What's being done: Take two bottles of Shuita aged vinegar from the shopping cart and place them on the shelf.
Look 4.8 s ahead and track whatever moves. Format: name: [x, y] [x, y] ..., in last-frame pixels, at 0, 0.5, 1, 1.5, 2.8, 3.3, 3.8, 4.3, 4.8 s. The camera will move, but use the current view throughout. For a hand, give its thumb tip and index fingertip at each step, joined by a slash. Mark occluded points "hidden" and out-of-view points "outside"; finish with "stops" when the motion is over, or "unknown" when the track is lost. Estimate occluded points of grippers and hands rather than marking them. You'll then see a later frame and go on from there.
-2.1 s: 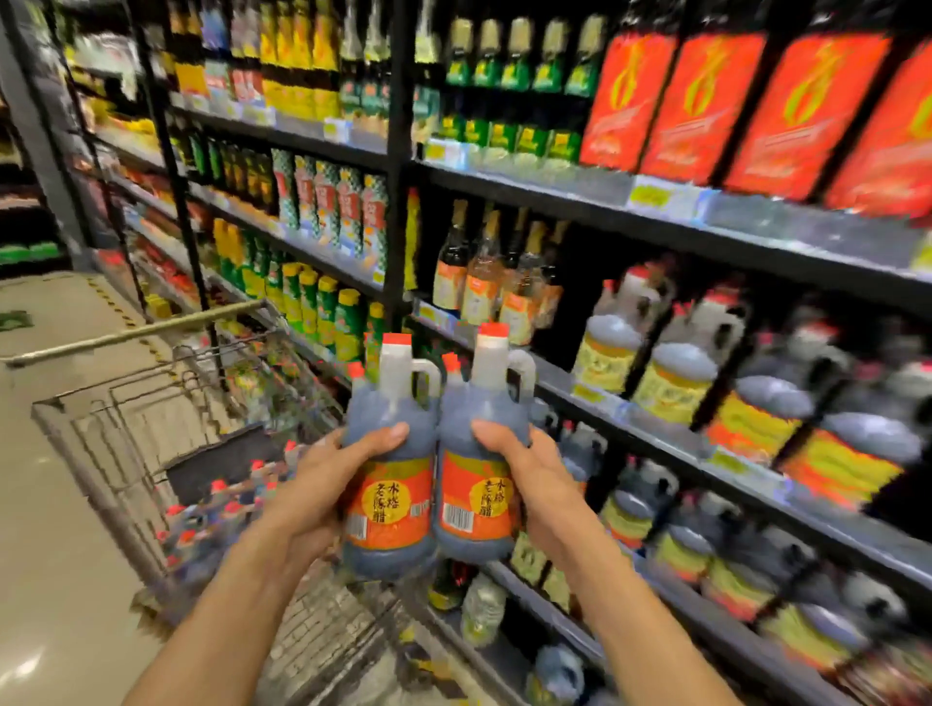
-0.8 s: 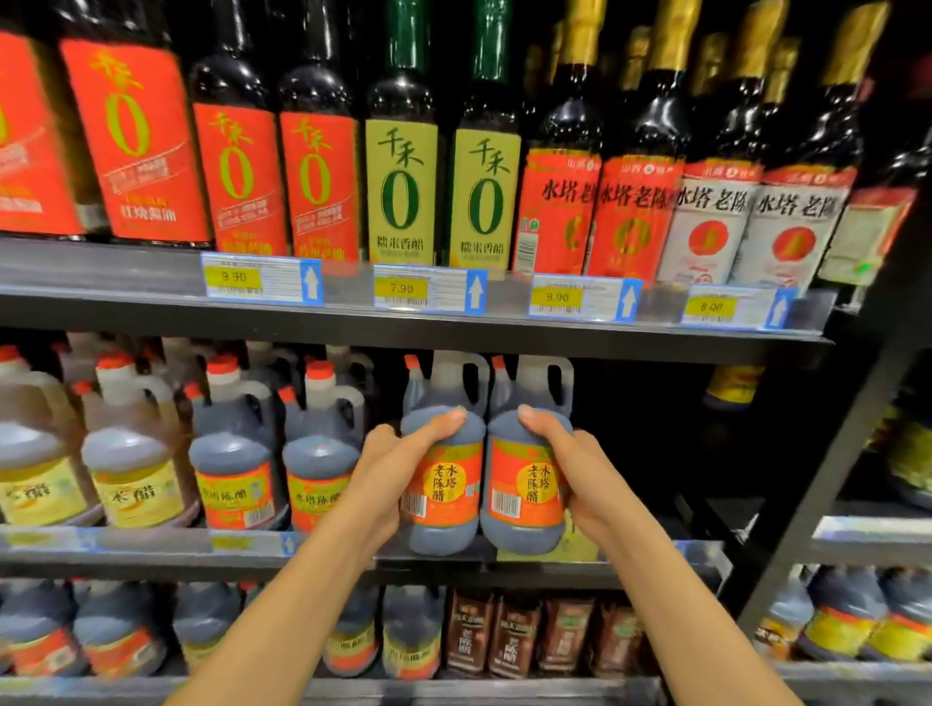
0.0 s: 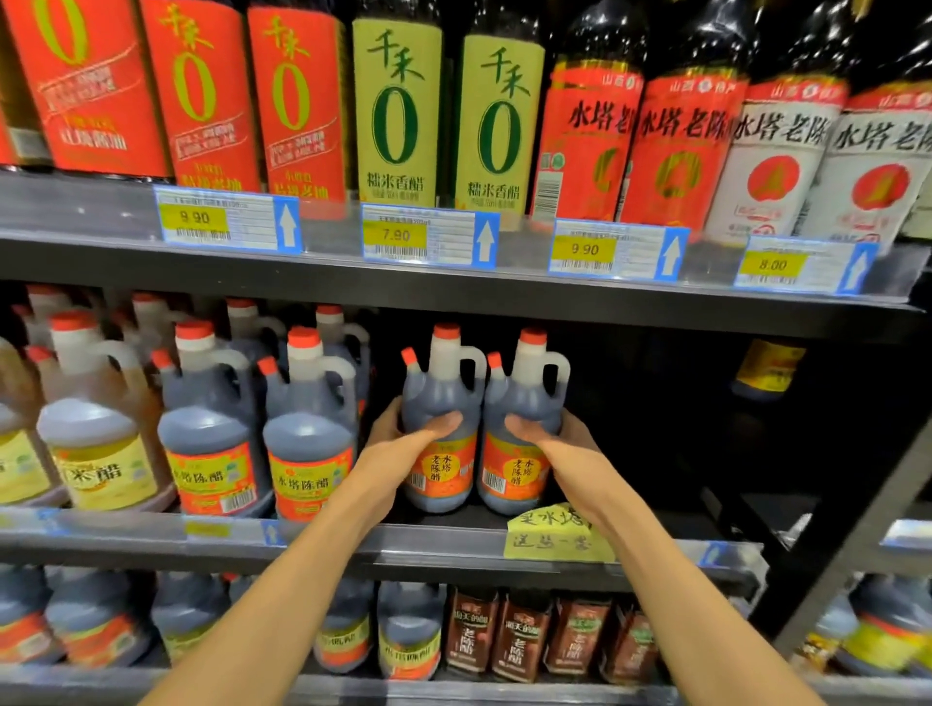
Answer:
Shuita vinegar jug with orange label: [440, 425] [439, 420] [435, 396] [427, 378] [415, 366] [415, 364] [414, 365] [416, 376] [409, 385]
Shuita vinegar jug with orange label: [520, 428] [517, 423] [503, 400] [488, 384] [476, 376] [476, 377] [480, 379] [478, 388] [473, 388]
left hand: [465, 421]/[439, 393] [463, 428]/[424, 408] [459, 393]/[410, 385] [445, 371]/[414, 359] [431, 365]/[384, 364] [429, 366]/[378, 388] [426, 366]/[386, 387] [431, 387]/[390, 404] [456, 480]/[429, 449]
right hand: [502, 418]/[510, 398] [509, 432]/[526, 408] [495, 409]/[506, 392] [481, 385]/[493, 372] [460, 366]/[494, 365] [464, 365]/[493, 364] [470, 367]/[505, 365] [483, 388]/[509, 376] [485, 438]/[513, 411]

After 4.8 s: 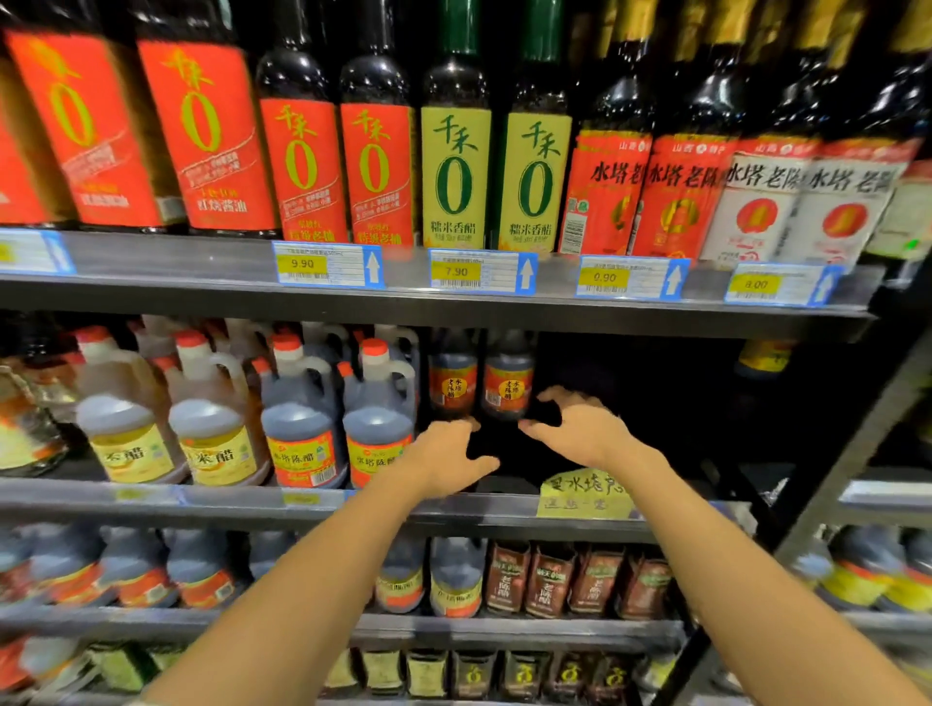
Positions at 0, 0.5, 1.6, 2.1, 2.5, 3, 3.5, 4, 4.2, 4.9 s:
left hand: [496, 457]/[470, 431] [258, 568]/[261, 493] outside outside outside outside outside outside outside outside
right hand: [519, 423]/[540, 398] [376, 542]/[423, 475] outside outside outside outside outside outside outside outside

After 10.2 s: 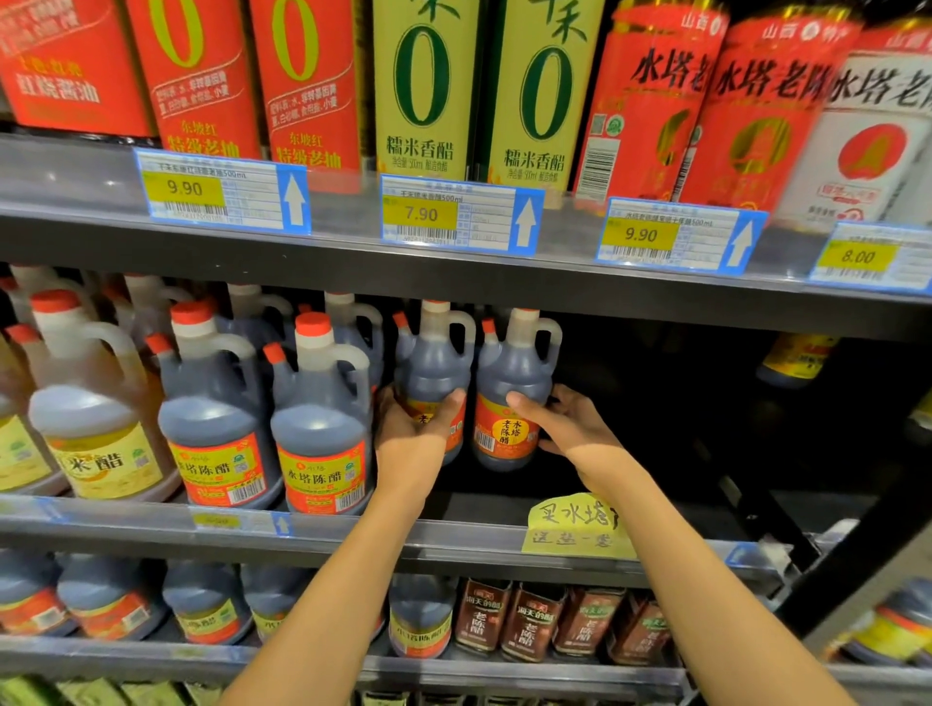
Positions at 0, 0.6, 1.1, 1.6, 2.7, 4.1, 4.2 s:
left hand: [454, 389]/[410, 374] [456, 388]/[412, 377] [454, 388]/[405, 374] [454, 389]/[405, 376] [449, 451]/[417, 469] unknown
right hand: [502, 391]/[531, 381] [504, 394]/[531, 384] [502, 389]/[535, 379] [499, 388]/[534, 379] [506, 446]/[532, 432] outside outside

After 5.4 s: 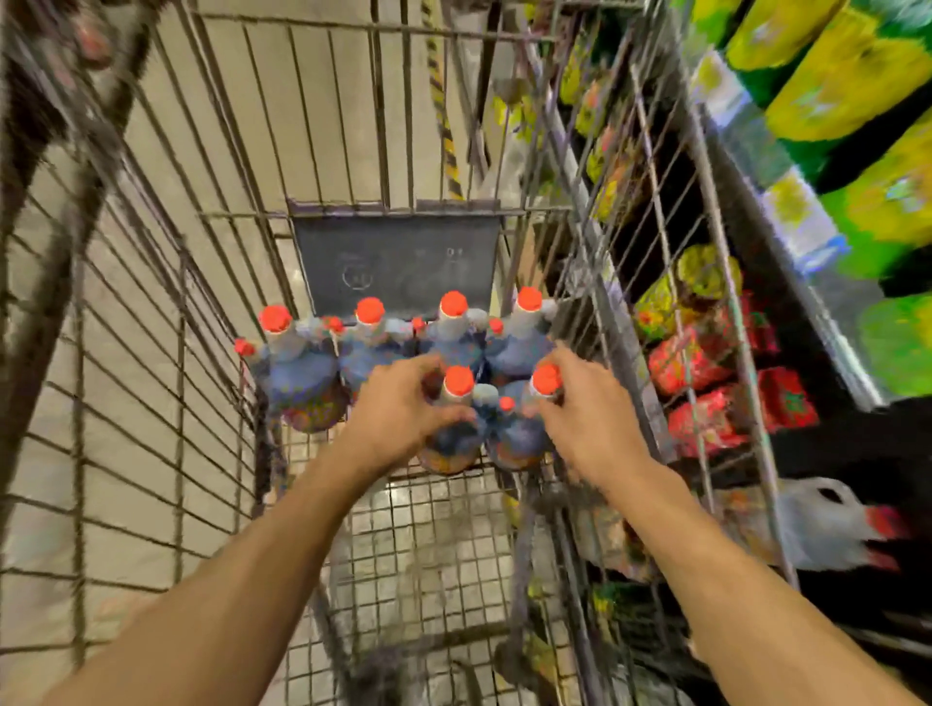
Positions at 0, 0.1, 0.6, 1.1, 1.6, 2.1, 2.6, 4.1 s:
Shuita vinegar jug with orange label: [451, 425] [446, 430] [380, 516] [377, 497] [382, 491] [409, 474] hidden hidden
Shuita vinegar jug with orange label: [523, 422] [519, 428] [460, 505] [467, 495] [472, 482] [518, 486] hidden hidden
left hand: [478, 414]/[447, 400] [466, 425]/[434, 408] [401, 517]/[372, 486] [404, 553]/[367, 470] [413, 558]/[379, 475] [444, 542]/[420, 445] unknown
right hand: [530, 410]/[544, 386] [526, 423]/[538, 398] [457, 491]/[470, 450] [446, 533]/[476, 446] [453, 536]/[476, 460] [484, 531]/[527, 441] unknown

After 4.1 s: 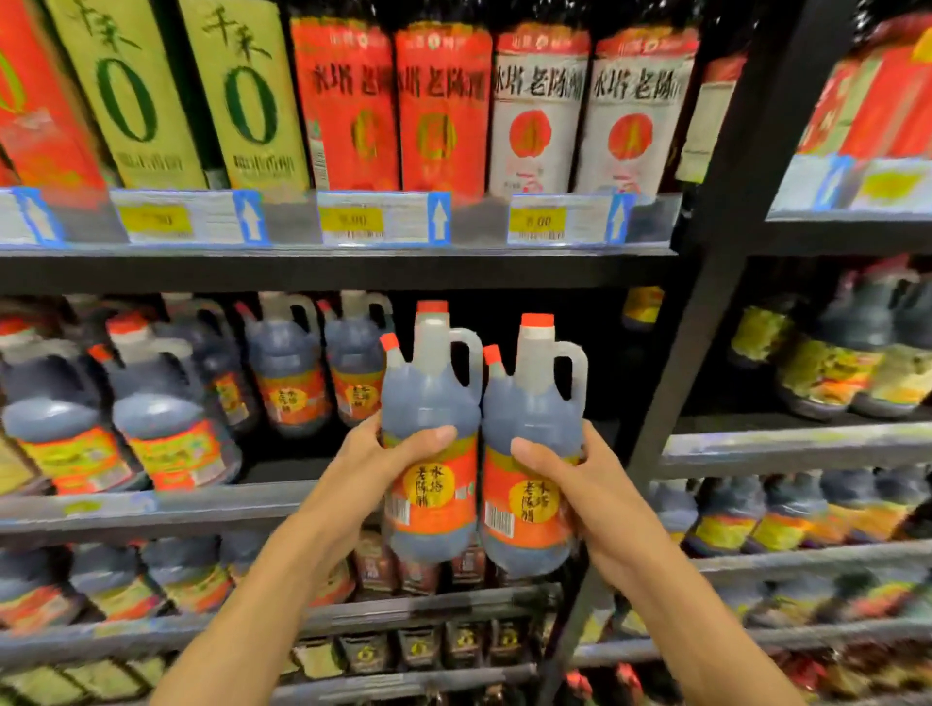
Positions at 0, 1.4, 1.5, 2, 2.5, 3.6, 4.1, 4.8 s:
Shuita vinegar jug with orange label: [430, 443] [441, 375] [440, 373] [435, 372] [435, 363] [436, 353] stops
Shuita vinegar jug with orange label: [530, 454] [511, 377] [510, 375] [505, 374] [507, 368] [507, 354] stops
left hand: [458, 437]/[446, 408] [463, 384]/[424, 355] [460, 382]/[425, 353] [458, 382]/[422, 371] [459, 369]/[417, 361] [453, 355]/[412, 347] [455, 354]/[411, 349] [461, 353]/[416, 346]
right hand: [506, 453]/[528, 408] [497, 381]/[509, 356] [498, 383]/[507, 356] [497, 385]/[517, 359] [491, 376]/[526, 354] [492, 357]/[527, 342] [492, 356]/[528, 343] [502, 355]/[534, 342]

